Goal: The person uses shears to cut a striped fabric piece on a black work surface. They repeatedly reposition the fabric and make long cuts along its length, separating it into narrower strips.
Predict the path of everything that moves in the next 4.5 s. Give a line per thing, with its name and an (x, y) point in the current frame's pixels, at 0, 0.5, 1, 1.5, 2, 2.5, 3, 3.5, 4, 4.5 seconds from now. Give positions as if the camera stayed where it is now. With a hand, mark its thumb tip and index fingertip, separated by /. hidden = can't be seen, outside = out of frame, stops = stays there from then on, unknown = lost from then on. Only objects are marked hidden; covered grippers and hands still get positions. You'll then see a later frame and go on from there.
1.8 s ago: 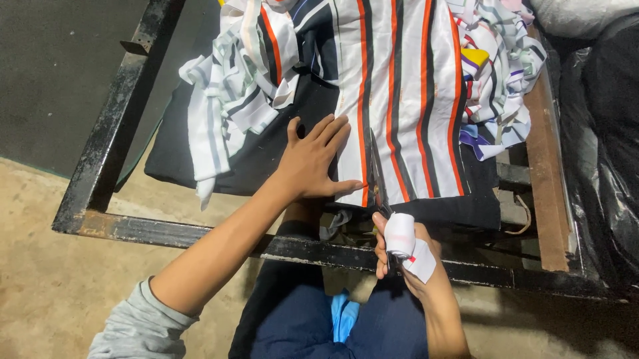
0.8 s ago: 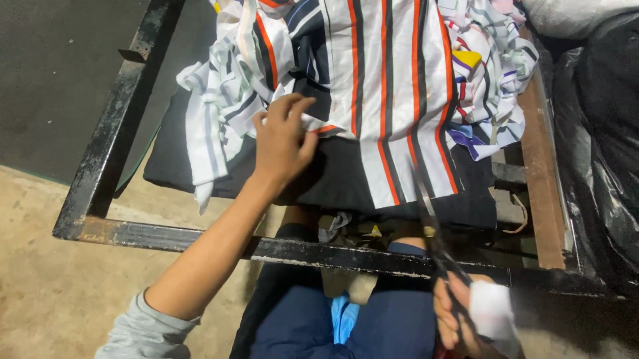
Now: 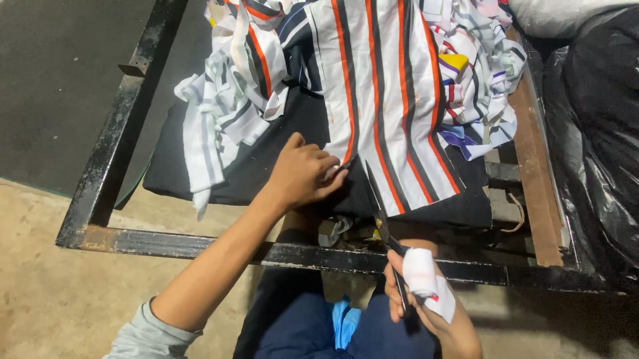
large black shears: (385, 232) (379, 224) (374, 210) (373, 212) (371, 214) (370, 215) (368, 212) (367, 213) (364, 207) (362, 207)
left hand: (343, 168)/(328, 171) (349, 177)/(348, 138) (352, 182)/(343, 134) (353, 184)/(332, 127) stops
right hand: (395, 262)/(389, 287) (375, 242)/(382, 276) (367, 235)/(379, 262) (365, 237)/(380, 262) (365, 243)/(380, 269) (359, 245)/(375, 271) (358, 236)/(375, 264) (357, 238)/(368, 261) (353, 230)/(361, 255) (353, 227)/(367, 259)

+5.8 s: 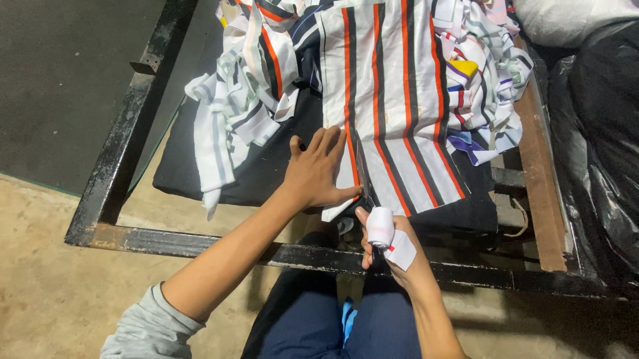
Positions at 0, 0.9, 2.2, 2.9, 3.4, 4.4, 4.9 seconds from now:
large black shears: (367, 197) (371, 195) (369, 195) (437, 249) (423, 234) (406, 236) (400, 216)
white fabric with orange and black stripes: (385, 110) (387, 109) (387, 111) (385, 114) (395, 126) (390, 135) (385, 133)
left hand: (364, 189)/(343, 133) (365, 191)/(344, 134) (365, 193)/(349, 136) (381, 216)/(391, 173) (359, 165)/(363, 126) (357, 180)/(341, 120) (356, 183)/(338, 115)
right hand: (356, 217)/(363, 239) (368, 210)/(369, 237) (362, 207)/(364, 235) (449, 297)/(456, 309) (440, 275)/(434, 290) (417, 260)/(423, 286) (404, 242)/(428, 262)

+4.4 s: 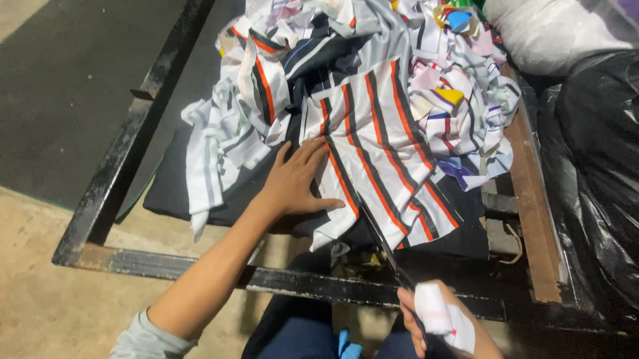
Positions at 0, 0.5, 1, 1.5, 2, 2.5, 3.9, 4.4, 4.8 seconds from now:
large black shears: (393, 262) (386, 242) (381, 245) (381, 246) (375, 244) (373, 239) (367, 237) (397, 266) (447, 259)
left hand: (342, 206)/(327, 146) (341, 208)/(325, 141) (340, 209)/(323, 142) (339, 209)/(323, 142) (339, 210)/(323, 142) (339, 210)/(323, 142) (339, 211)/(322, 142) (332, 208)/(315, 138) (406, 252)/(402, 205)
right hand: (404, 288)/(410, 316) (390, 270)/(413, 291) (384, 272)/(408, 299) (380, 274)/(407, 301) (372, 271)/(401, 297) (368, 268)/(391, 290) (359, 263)/(383, 292) (427, 313)/(433, 330) (458, 325)/(459, 350)

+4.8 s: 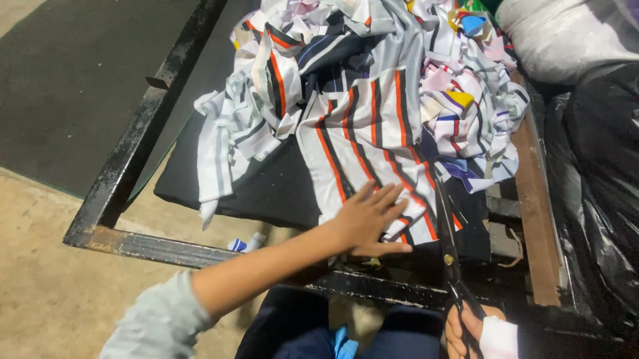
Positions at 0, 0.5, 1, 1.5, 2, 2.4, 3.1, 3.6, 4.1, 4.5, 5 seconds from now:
large black shears: (449, 259) (421, 269) (394, 237) (392, 231) (394, 233) (388, 226) (385, 225) (386, 229) (381, 223) stops
left hand: (410, 250)/(408, 204) (357, 181)/(349, 137) (341, 179)/(334, 133) (341, 182)/(333, 128) (341, 183)/(332, 127) stops
right hand: (457, 325)/(456, 349) (438, 310)/(445, 335) (406, 266)/(420, 288) (399, 259)/(427, 279) (401, 263)/(434, 279) (396, 254)/(425, 276) (391, 255)/(416, 271) (389, 260)/(421, 279) (386, 252)/(410, 273) (390, 255)/(418, 269) (390, 257)/(422, 270)

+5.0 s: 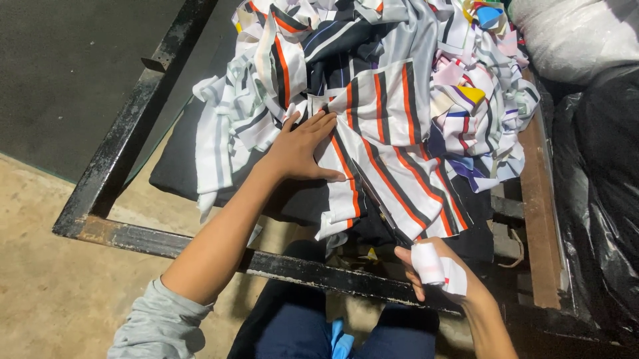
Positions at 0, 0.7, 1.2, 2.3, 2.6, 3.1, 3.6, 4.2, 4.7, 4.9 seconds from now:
large black shears: (388, 219) (386, 220) (383, 215) (380, 214) (376, 208) (374, 209) (373, 207) stops
right hand: (394, 254)/(426, 268) (389, 251)/(423, 269) (384, 245)/(408, 264) (377, 246)/(405, 264) (377, 236)/(401, 257) (382, 233)/(390, 257) (379, 228)/(393, 254) (371, 228)/(388, 253) (370, 233)/(397, 255) (371, 227)/(387, 254)

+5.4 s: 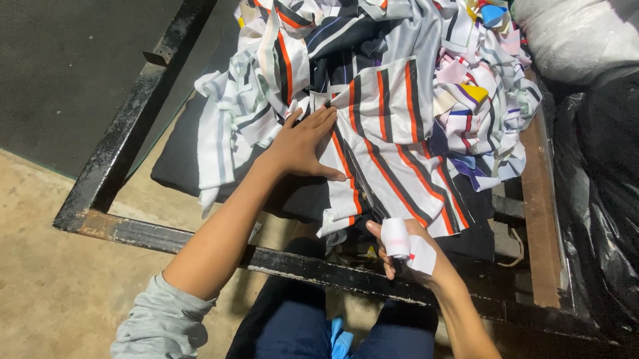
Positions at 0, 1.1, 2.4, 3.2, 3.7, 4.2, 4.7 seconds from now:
large black shears: (370, 199) (369, 197) (362, 186) (360, 185) (470, 228) (469, 230) (416, 212)
white fabric with orange and black stripes: (382, 151) (383, 149) (383, 149) (381, 149) (384, 149) (398, 188) (390, 175)
left hand: (346, 180)/(337, 114) (345, 180)/(336, 115) (344, 183)/(336, 109) (344, 186)/(334, 96) (409, 213)/(407, 167) (369, 190)/(377, 178) (339, 146)/(340, 115)
right hand: (372, 226)/(383, 249) (369, 218)/(380, 245) (363, 210)/(376, 232) (370, 221)/(370, 235) (467, 272)/(451, 290) (460, 275)/(448, 289) (405, 250)/(409, 253)

